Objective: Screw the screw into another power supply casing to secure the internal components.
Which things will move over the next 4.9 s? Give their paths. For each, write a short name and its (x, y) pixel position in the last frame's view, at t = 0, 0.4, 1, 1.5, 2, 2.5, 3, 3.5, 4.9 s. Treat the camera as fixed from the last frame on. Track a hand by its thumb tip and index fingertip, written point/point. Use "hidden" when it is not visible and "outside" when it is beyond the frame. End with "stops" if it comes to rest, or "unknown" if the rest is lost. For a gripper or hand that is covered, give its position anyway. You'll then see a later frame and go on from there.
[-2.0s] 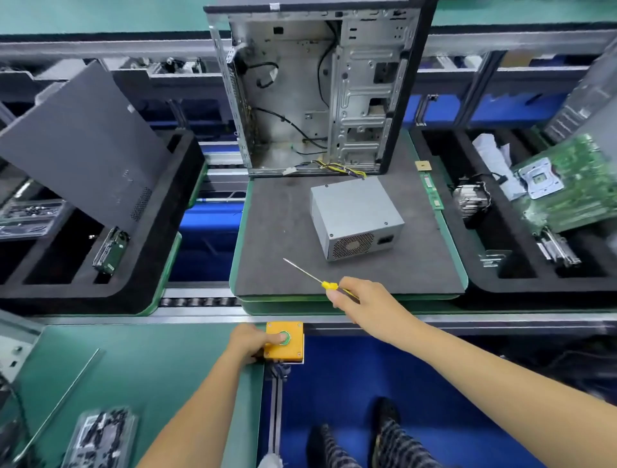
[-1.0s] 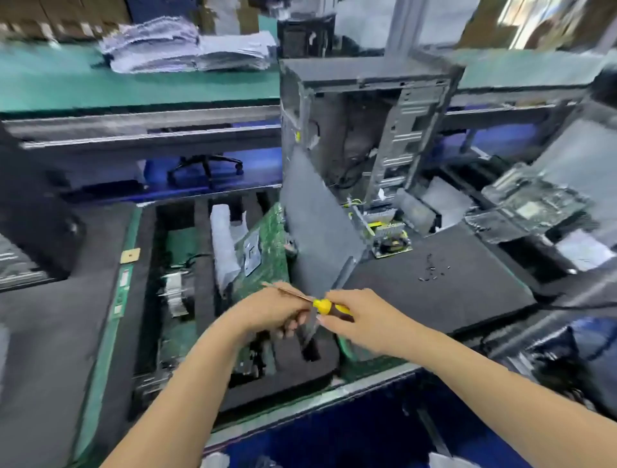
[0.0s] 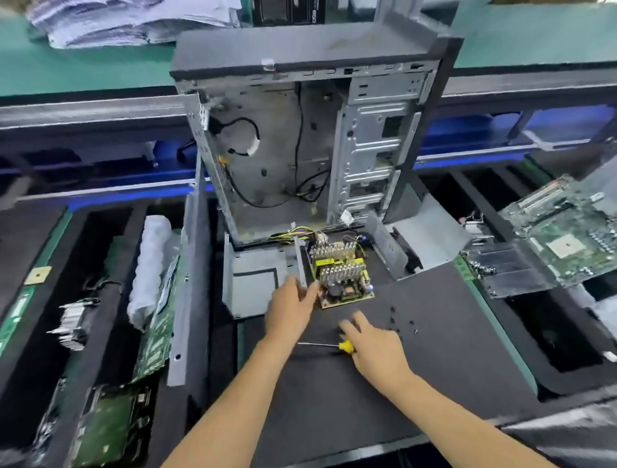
yellow and black screwdriver: (344, 346) (383, 326) (317, 301) (365, 360) (377, 358) (341, 266) (342, 231) (306, 279) (348, 280)
metal power supply casing base: (262, 280) (255, 279) (280, 336) (313, 365) (311, 377) (314, 369) (313, 366) (302, 323) (330, 339)
power supply circuit board with wires: (340, 274) (340, 274) (340, 274) (340, 274) (340, 274) (335, 274) (337, 253) (313, 302) (323, 325)
left hand: (314, 280)/(302, 292) (298, 273)/(294, 279) (342, 342)/(329, 327) (294, 366)/(302, 367) (284, 344)/(264, 376) (272, 329)/(259, 353) (266, 328)/(264, 347) (262, 301)/(262, 315) (276, 303)/(288, 301)
right hand: (359, 361)/(350, 333) (397, 330)/(391, 320) (311, 310)/(313, 302) (355, 368)/(385, 317) (362, 359)/(392, 384) (328, 276)/(334, 260) (328, 240)/(352, 240) (304, 280)/(320, 274) (334, 297)/(357, 293)

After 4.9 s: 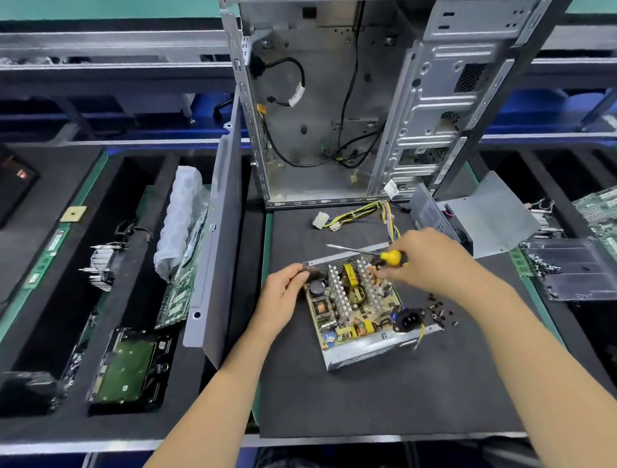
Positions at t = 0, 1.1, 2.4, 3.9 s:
yellow and black screwdriver: (389, 257) (424, 309) (403, 298) (474, 304)
power supply circuit board with wires: (353, 302) (351, 311) (354, 310) (366, 312)
left hand: (304, 272)/(317, 271) (308, 268)/(316, 280) (307, 280)/(315, 276) (392, 259)/(404, 256)
right hand: (371, 274)/(398, 273) (419, 325)/(414, 323) (370, 312)/(372, 305) (446, 305)/(452, 314)

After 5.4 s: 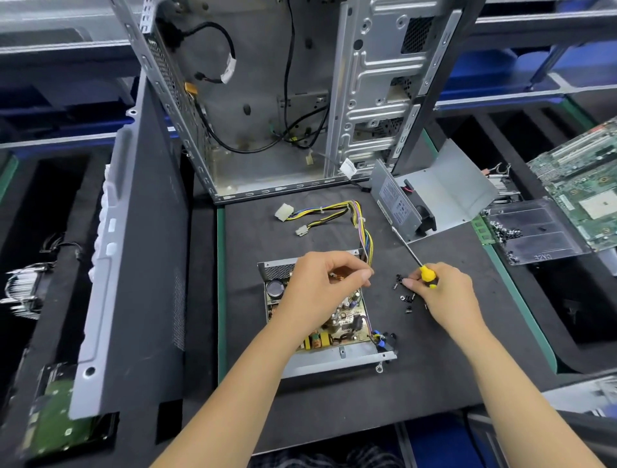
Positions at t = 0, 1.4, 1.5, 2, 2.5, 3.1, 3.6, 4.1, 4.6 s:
yellow and black screwdriver: (426, 274) (400, 252) (398, 255) (400, 252) (398, 244) (403, 214) (441, 234) (423, 278) (427, 279)
small dark screw: hidden (328, 229) (326, 226) (326, 232) (323, 242) (333, 243) (383, 265) (378, 305) (379, 305)
left hand: (366, 272)/(372, 275) (331, 234)/(339, 229) (328, 232)/(335, 229) (323, 235)/(331, 230) (321, 244)/(328, 238) (328, 250)/(335, 241) (373, 325)/(391, 314) (371, 332)/(371, 324) (339, 321)/(357, 319)
right hand: (403, 278)/(410, 283) (386, 262)/(400, 269) (385, 264)/(390, 263) (389, 263)/(388, 252) (411, 261)/(421, 238) (423, 191)/(435, 187) (451, 208)/(469, 213) (427, 262)/(442, 259) (432, 261)/(448, 260)

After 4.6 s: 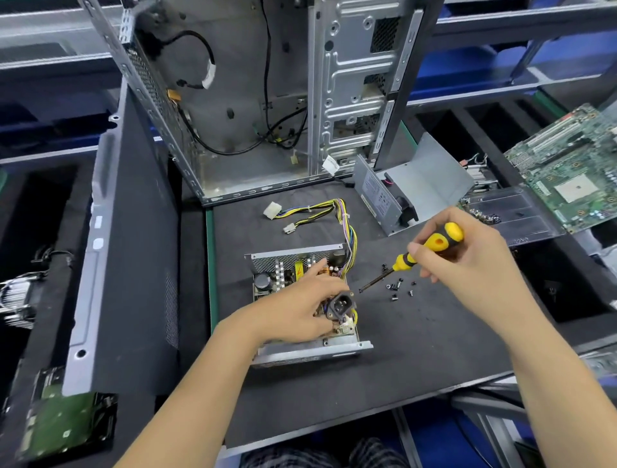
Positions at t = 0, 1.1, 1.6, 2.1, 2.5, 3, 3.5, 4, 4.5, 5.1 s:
yellow and black screwdriver: (404, 262) (388, 295) (386, 293) (386, 298) (380, 303) (379, 307) (375, 306) (368, 301) (368, 305) (364, 300)
small dark screw: (361, 290) (357, 320) (353, 320) (354, 323) (351, 327) (350, 330) hidden hidden hidden hidden
left hand: (326, 310)/(344, 307) (341, 308)/(341, 295) (329, 301)/(338, 263) (327, 301)/(335, 275) (325, 302)/(332, 294) (325, 303)/(332, 294) (331, 301)/(354, 296) (368, 310)/(357, 312) (369, 316)/(367, 305) (367, 315)/(363, 310)
right hand: (408, 246)/(421, 243) (389, 286)/(398, 279) (390, 284)/(399, 278) (388, 289)/(397, 282) (382, 295)/(390, 287) (382, 301)/(389, 291) (356, 285)/(404, 290) (371, 286)/(366, 274) (355, 281)/(370, 273) (350, 299)/(354, 275)

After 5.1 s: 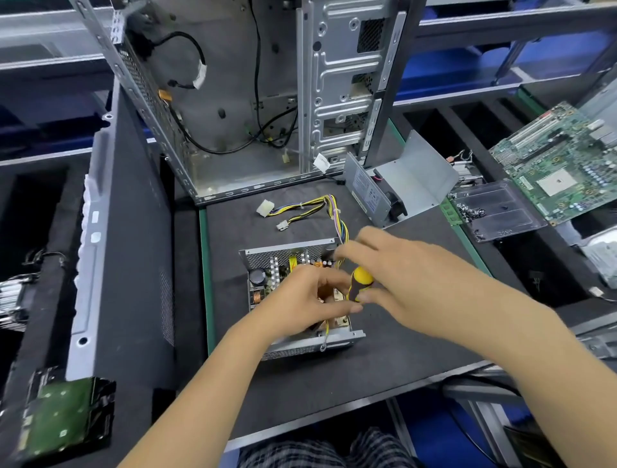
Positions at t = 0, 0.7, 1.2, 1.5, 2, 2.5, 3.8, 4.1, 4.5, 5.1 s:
yellow and black screwdriver: (356, 289) (350, 285) (352, 290) (355, 288) (427, 251) (441, 255) (275, 220) (289, 223) (296, 229) (286, 226)
small dark screw: hidden hidden hidden hidden hidden hidden (224, 240) (233, 238) (239, 239) (238, 243)
left hand: (359, 306)/(355, 301) (360, 302)/(359, 290) (360, 309)/(349, 283) (364, 313)/(356, 298) (361, 275)/(369, 271) (391, 262)/(395, 260) (213, 239)/(229, 236) (225, 235)/(240, 233) (236, 239)/(249, 235) (233, 239)/(249, 238)
right hand: (342, 289)/(346, 265) (339, 287)/(338, 264) (344, 286)/(335, 267) (336, 291)/(369, 271) (430, 235)/(442, 230) (443, 240)/(458, 235) (293, 213)/(303, 206) (310, 216)/(320, 213) (320, 226)/(325, 221) (310, 217)/(319, 219)

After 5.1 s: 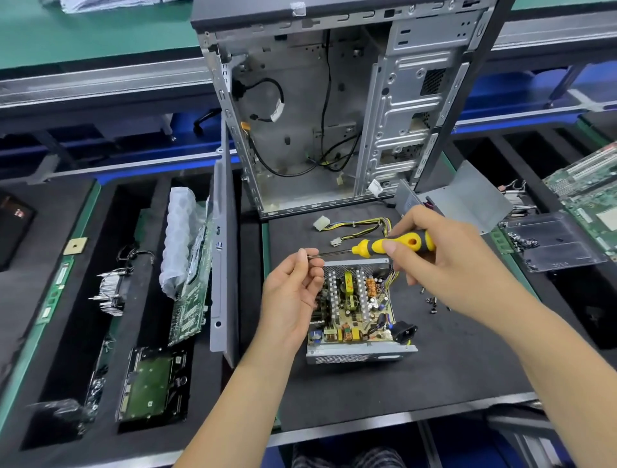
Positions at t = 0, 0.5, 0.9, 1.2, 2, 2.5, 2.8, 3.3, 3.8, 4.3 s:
yellow and black screwdriver: (363, 248) (355, 251) (345, 256) (321, 259) (309, 266) (309, 267) (307, 267) (307, 268) stops
small dark screw: (308, 257) (301, 259) (306, 276) (296, 284) (295, 292) hidden hidden hidden hidden hidden
left hand: (304, 253)/(318, 253) (295, 252)/(316, 249) (279, 281)/(294, 273) (282, 279)/(306, 272) (296, 295)/(298, 287) (330, 326)/(311, 308) (333, 328)/(312, 310) stops
right hand: (385, 242)/(392, 244) (374, 245)/(382, 245) (358, 249)/(366, 245) (323, 248)/(332, 244) (307, 255)/(317, 249) (307, 255)/(315, 250) (305, 256)/(313, 250) (304, 257)/(314, 252) (304, 261)/(315, 255) (302, 265)/(315, 256)

